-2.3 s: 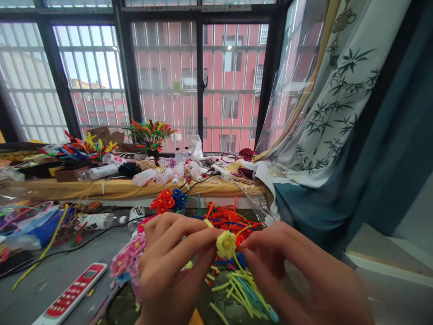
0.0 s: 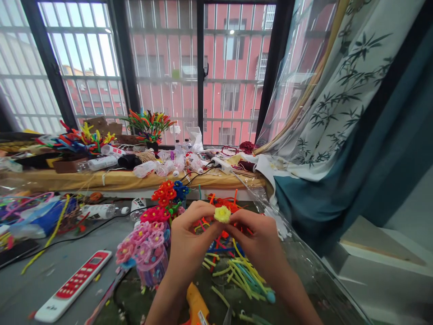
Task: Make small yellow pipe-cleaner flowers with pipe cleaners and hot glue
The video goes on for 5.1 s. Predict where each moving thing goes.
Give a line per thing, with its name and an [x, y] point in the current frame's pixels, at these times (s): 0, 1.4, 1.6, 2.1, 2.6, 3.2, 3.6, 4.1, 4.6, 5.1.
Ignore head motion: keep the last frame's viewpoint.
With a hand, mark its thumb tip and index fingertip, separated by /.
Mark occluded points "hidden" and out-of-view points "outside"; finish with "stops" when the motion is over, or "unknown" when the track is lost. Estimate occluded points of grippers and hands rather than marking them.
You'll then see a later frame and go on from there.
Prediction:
small yellow pipe-cleaner flower: [222, 215] [214, 200] [215, 199] [214, 205] [212, 212] [212, 213] [215, 211] [221, 204] [247, 196] [261, 240]
left hand: [227, 219]/[226, 223] [224, 213]/[219, 220] [222, 213]/[217, 220] [221, 214]/[221, 219] [223, 219]/[222, 227] [222, 221]/[224, 225] [222, 218]/[222, 225] [224, 213]/[225, 226] [222, 214]/[223, 214] [226, 220]/[227, 224]
right hand: [224, 222]/[223, 233] [216, 225]/[217, 230] [217, 224]/[217, 232] [217, 229]/[220, 239] [218, 232]/[221, 241] [219, 235]/[226, 246] [220, 233]/[226, 245] [221, 227]/[226, 241] [249, 213]/[248, 220] [274, 255]/[272, 258]

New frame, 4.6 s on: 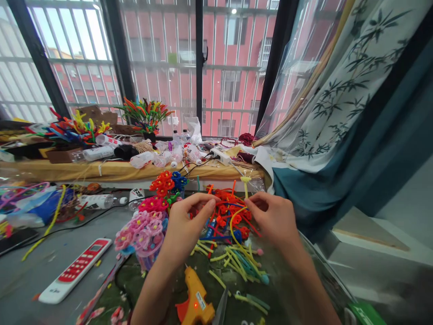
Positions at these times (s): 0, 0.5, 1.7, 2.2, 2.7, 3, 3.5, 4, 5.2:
small yellow pipe-cleaner flower: [246, 182] [257, 228] [271, 248] stops
short yellow pipe-cleaner piece: hidden hidden hidden [235, 256] [235, 247] [223, 215] [208, 195] [218, 205] [217, 208]
left hand: [219, 203]/[220, 204] [223, 209]/[224, 212] [230, 224]/[231, 239] [226, 223]/[225, 239] [224, 223]/[226, 237] [228, 215]/[224, 221] [214, 194]/[212, 202] [217, 202]/[214, 207] [222, 215]/[219, 215]
right hand: [246, 202]/[245, 210] [269, 242]/[267, 245] [256, 258]/[255, 258] [239, 261]/[239, 262] [239, 245]/[239, 252] [221, 215]/[223, 227] [221, 209]/[225, 204] [236, 206]/[238, 199] [226, 209]/[219, 216]

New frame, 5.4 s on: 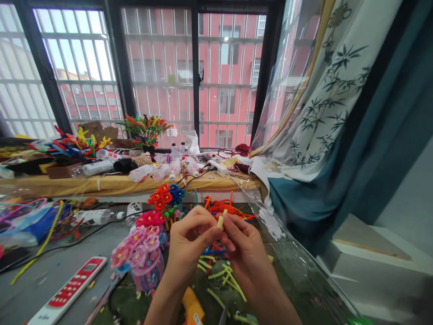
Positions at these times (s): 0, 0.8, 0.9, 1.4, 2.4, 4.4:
short yellow pipe-cleaner piece: [221, 222] [224, 217] [224, 217] [225, 218] [229, 217] [235, 208]
left hand: [220, 230]/[220, 233] [225, 224]/[220, 237] [226, 225]/[220, 236] [228, 225]/[221, 238] [223, 230]/[227, 219] unknown
right hand: [223, 218]/[220, 223] [223, 219]/[220, 229] [223, 220]/[221, 230] [224, 220]/[226, 230] [232, 215]/[238, 228] [232, 208]/[229, 210]

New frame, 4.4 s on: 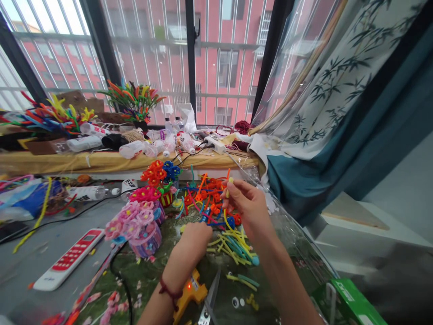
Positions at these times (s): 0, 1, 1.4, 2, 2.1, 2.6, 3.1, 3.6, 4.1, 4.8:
short yellow pipe-cleaner piece: [230, 183] [225, 189] [233, 185] [241, 197] [243, 196] [252, 189] [238, 191] [222, 254] [208, 260] [208, 260]
short yellow pipe-cleaner piece: hidden [206, 185] [206, 187] [204, 194] [206, 193] [218, 187] [196, 183] [197, 185] [203, 186] [206, 191]
right hand: [227, 183]/[223, 185] [213, 195]/[212, 200] [222, 190]/[221, 188] [217, 194]/[221, 193] [219, 192]/[223, 192] [232, 183]/[234, 183] [219, 194]/[221, 204] [227, 257]/[226, 256] [212, 199]/[208, 195] [218, 188]/[214, 195]

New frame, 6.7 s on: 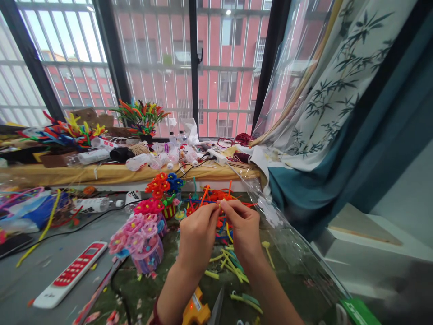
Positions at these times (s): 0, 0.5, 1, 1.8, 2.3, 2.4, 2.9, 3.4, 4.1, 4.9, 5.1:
short yellow pipe-cleaner piece: [219, 203] [220, 205] [221, 205] [219, 208] [214, 258] [209, 266] [212, 274] stops
short yellow pipe-cleaner piece: hidden hidden hidden hidden hidden hidden [222, 257] [213, 233] [217, 222] [224, 208] [218, 212]
left hand: [222, 213]/[226, 211] [218, 211]/[222, 211] [217, 211]/[221, 212] [216, 205]/[216, 213] [201, 232]/[199, 238] [201, 238]/[197, 239] [218, 260]/[216, 251] [207, 236]/[204, 239] [210, 222]/[208, 227] [226, 217]/[221, 230] [224, 211]/[220, 221]
right hand: [221, 204]/[221, 212] [222, 203]/[221, 210] [224, 201]/[223, 206] [221, 208]/[223, 215] [221, 255]/[222, 262] [218, 265]/[220, 271] [233, 248]/[236, 252] [228, 240]/[230, 245] [217, 214]/[218, 223] [219, 207]/[216, 218] [221, 206]/[214, 203]

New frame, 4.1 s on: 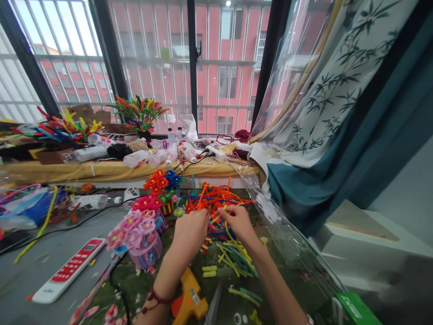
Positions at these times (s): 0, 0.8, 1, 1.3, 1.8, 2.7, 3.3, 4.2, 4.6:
short yellow pipe-cleaner piece: [215, 218] [223, 204] [216, 208] [202, 201] [208, 199] [203, 197] [206, 198] [216, 205] [224, 214]
left hand: [208, 218]/[206, 223] [224, 214]/[219, 226] [222, 207]/[218, 217] [212, 199]/[208, 205] [209, 199]/[205, 201] [205, 197]/[204, 199] [212, 198]/[210, 203] [220, 211]/[219, 221] [228, 222]/[221, 228]
right hand: [215, 210]/[216, 219] [217, 204]/[214, 214] [219, 203]/[212, 200] [213, 207]/[214, 204] [221, 202]/[221, 197] [227, 198]/[229, 207] [219, 201]/[216, 201] [221, 208]/[225, 215] [222, 217]/[227, 224]

